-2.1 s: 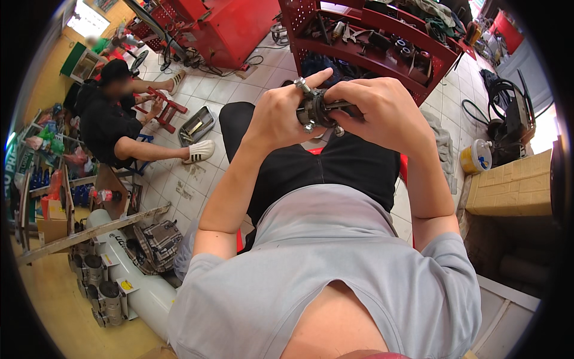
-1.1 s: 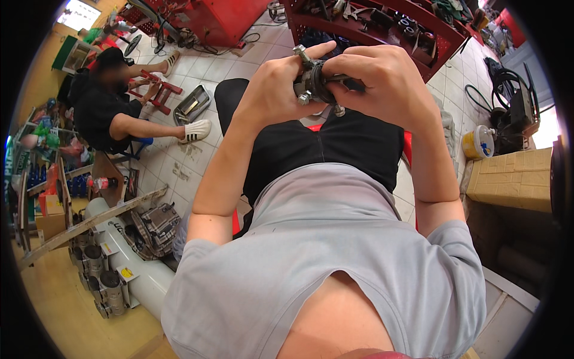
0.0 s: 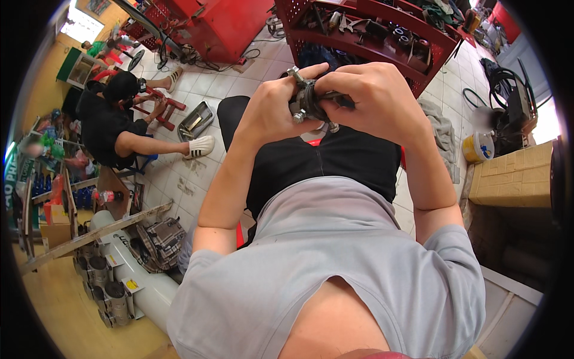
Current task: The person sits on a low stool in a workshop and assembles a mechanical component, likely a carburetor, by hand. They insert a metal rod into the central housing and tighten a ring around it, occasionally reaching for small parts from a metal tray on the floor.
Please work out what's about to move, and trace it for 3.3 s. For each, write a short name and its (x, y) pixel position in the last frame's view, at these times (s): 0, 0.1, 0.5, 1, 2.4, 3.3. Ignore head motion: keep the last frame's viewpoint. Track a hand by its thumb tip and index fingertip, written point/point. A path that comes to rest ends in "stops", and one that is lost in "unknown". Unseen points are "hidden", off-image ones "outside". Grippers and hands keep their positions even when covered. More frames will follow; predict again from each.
metal housing with bolted ring and central rod: (309, 100) (309, 100) (308, 101) (304, 105) (292, 101) (332, 57)
left hand: (319, 122)/(325, 68) (318, 122)/(325, 67) (317, 123)/(325, 70) (322, 122)/(321, 65) (289, 142)/(293, 59) (127, 125)/(117, 110)
right hand: (331, 105)/(329, 94) (330, 106)/(329, 96) (330, 107)/(331, 96) (346, 111)/(327, 62) (305, 148)/(309, 23) (311, 106)/(309, 63)

